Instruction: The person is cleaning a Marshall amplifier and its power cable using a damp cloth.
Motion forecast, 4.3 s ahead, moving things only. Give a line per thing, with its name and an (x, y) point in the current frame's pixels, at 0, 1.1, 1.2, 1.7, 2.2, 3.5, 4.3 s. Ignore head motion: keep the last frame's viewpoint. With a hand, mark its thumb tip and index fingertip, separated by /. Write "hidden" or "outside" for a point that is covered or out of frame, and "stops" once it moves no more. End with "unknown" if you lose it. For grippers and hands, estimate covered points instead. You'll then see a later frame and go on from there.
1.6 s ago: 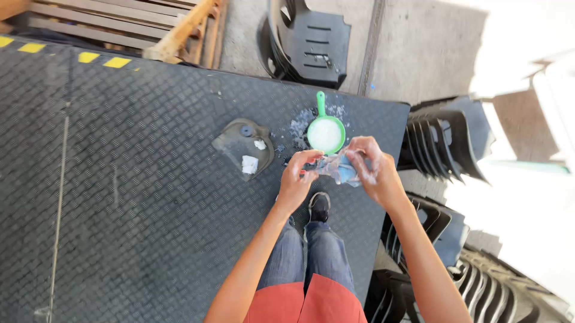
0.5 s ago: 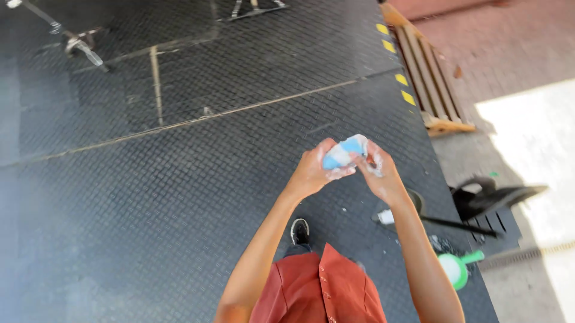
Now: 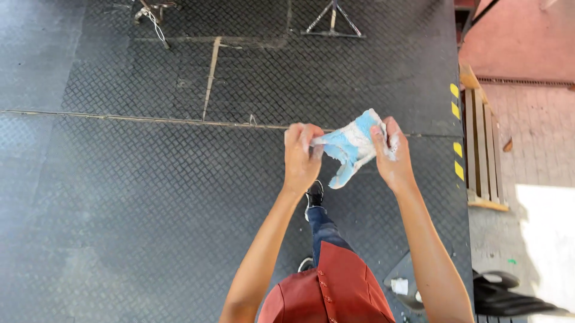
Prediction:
blue and white striped cloth: (350, 146) outside outside outside outside outside outside
left hand: (319, 145)/(322, 136) outside outside outside outside outside outside
right hand: (374, 128)/(373, 135) outside outside outside outside outside outside

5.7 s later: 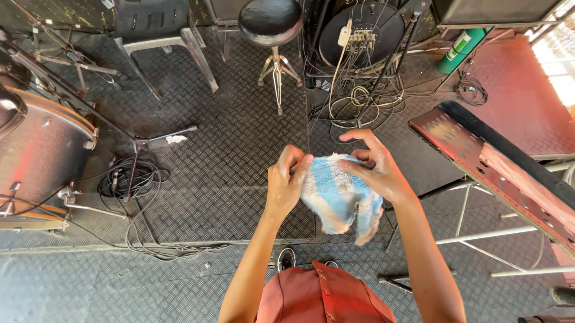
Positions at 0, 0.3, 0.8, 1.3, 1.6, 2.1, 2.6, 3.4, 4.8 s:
blue and white striped cloth: (340, 193) (320, 191) (296, 181) (291, 196) (291, 186) (268, 200) (258, 206) (252, 192) (244, 175)
left hand: (310, 157)/(305, 163) (300, 161)/(305, 160) (289, 181)/(285, 175) (260, 171)/(268, 167) (260, 177)/(269, 175) (227, 181)/(236, 177) (255, 193)/(254, 185) (235, 193)/(232, 197) (231, 163)/(231, 161)
right hand: (341, 163)/(343, 137) (338, 171)/(324, 171) (310, 167)/(311, 161) (310, 171)/(307, 168) (313, 168)/(310, 164) (307, 190)/(310, 188) (267, 208)/(265, 181) (266, 179)/(263, 160) (251, 161)/(250, 141)

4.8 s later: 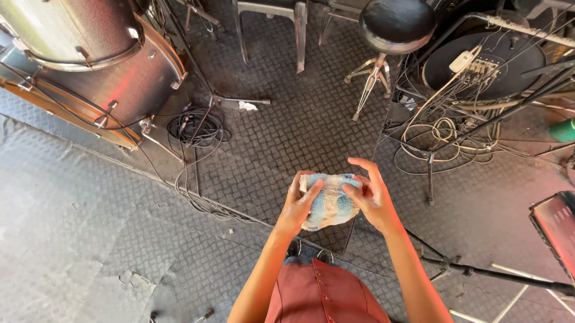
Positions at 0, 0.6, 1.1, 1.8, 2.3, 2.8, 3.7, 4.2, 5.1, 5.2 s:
blue and white striped cloth: (330, 199) (328, 187) (330, 167) (322, 172) (333, 161) (317, 136) outside outside outside outside
left hand: (323, 183)/(320, 177) (329, 208)/(326, 167) (329, 157)/(322, 144) (329, 162)/(317, 155) (330, 180)/(321, 164) (314, 152)/(312, 139) (369, 16)/(365, 14) outside outside outside
right hand: (343, 188)/(350, 166) (338, 200)/(330, 178) (332, 157)/(337, 142) (335, 179)/(332, 161) (335, 170)/(332, 153) (308, 142)/(318, 128) outside outside outside outside

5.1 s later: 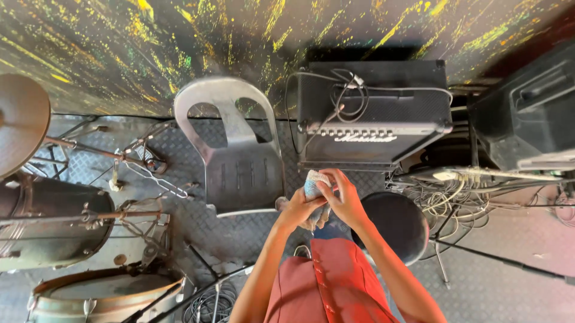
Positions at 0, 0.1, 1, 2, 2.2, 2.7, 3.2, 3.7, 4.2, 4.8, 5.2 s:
blue and white striped cloth: (314, 196) (318, 176) (357, 94) (372, 57) (364, 51) (401, 32) (377, 1) (380, 7) (388, 5) (306, 59) (242, 97)
short black cable with jack plugs: (349, 95) (349, 95) (349, 95) outside outside (304, 22) (343, 9) (336, 15) (328, 7) (278, 42) (215, 87)
left hand: (335, 207)/(329, 201) (336, 186)/(328, 180) (360, 109)/(350, 95) outside/(345, 6) outside/(336, 4) (242, 23)/(252, 23) (360, 4)/(358, 3) (334, 11)/(340, 7) (342, 17)/(340, 10) (286, 54)/(282, 44) (220, 100)/(212, 87)
right hand: (317, 184)/(319, 173) (320, 166)/(322, 156) (356, 90)/(359, 87) (372, 49)/(364, 43) (365, 48)/(345, 32) (397, 35)/(391, 21) (368, 10)/outside outside outside (294, 49)/(286, 44) (225, 94)/(217, 92)

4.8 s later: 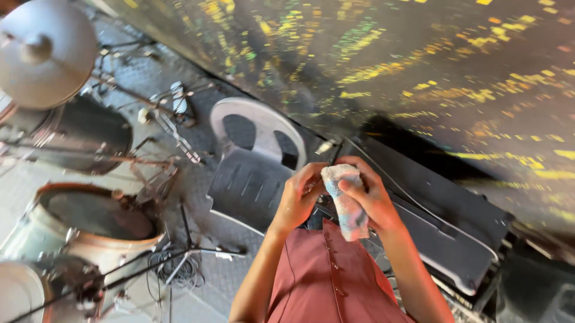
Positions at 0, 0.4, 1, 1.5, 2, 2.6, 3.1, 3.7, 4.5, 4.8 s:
blue and white striped cloth: (346, 199) (259, 197) (147, 248) (184, 203) (229, 181) (224, 182) (310, 155) (405, 227) (398, 217) (387, 212)
short black cable with jack plugs: (329, 158) (238, 167) (123, 215) (160, 171) (202, 167) (255, 172) stops
long cable with silver XLR connector: (409, 197) (409, 197) (409, 197) (409, 197) (409, 197) (409, 197) (409, 197) (415, 199) (390, 178) (379, 178)
left hand: (327, 182)/(330, 168) (234, 190)/(233, 174) (130, 246)/(120, 227) (175, 195)/(166, 180) (220, 184)/(221, 172) (218, 186)/(220, 173) (307, 159)/(308, 155) (367, 213)/(367, 202) (375, 185)/(361, 180) (382, 193)/(379, 190)
right hand: (338, 185)/(337, 161) (242, 188)/(240, 170) (127, 247)/(117, 223) (163, 197)/(162, 179) (210, 174)/(213, 160) (209, 172)/(210, 161) (300, 157)/(322, 135) (410, 219)/(419, 223) (411, 205)/(415, 203) (397, 195)/(398, 189)

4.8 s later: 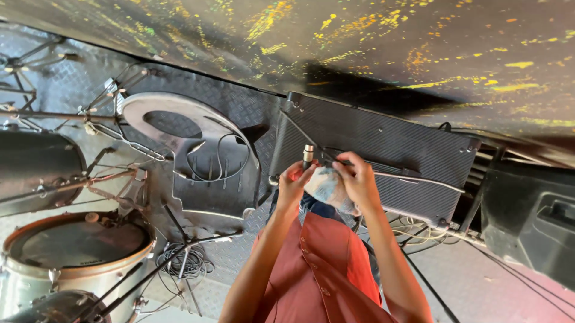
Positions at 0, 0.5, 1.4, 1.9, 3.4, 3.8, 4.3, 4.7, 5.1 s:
blue and white striped cloth: (327, 187) (296, 223) (172, 246) (271, 236) (312, 260) (322, 219) (313, 118) (310, 102) (290, 103)
long cable with silver XLR connector: (314, 148) (276, 194) (158, 199) (206, 198) (353, 232) (296, 220) hidden hidden hidden
left hand: (317, 167)/(316, 163) (253, 174)/(264, 173) (192, 195)/(206, 190) (198, 179)/(200, 184) (305, 253)/(316, 234) (291, 205)/(298, 197) (312, 132)/(310, 112) (294, 116)/(299, 105) (282, 120)/(286, 109)
right hand: (334, 164)/(334, 157) (291, 198)/(291, 184) (159, 220)/(167, 206) (263, 212)/(267, 203) (298, 264)/(316, 244) (322, 217)/(334, 211) (313, 123)/(318, 112) (311, 106)/(313, 105) (295, 110)/(297, 105)

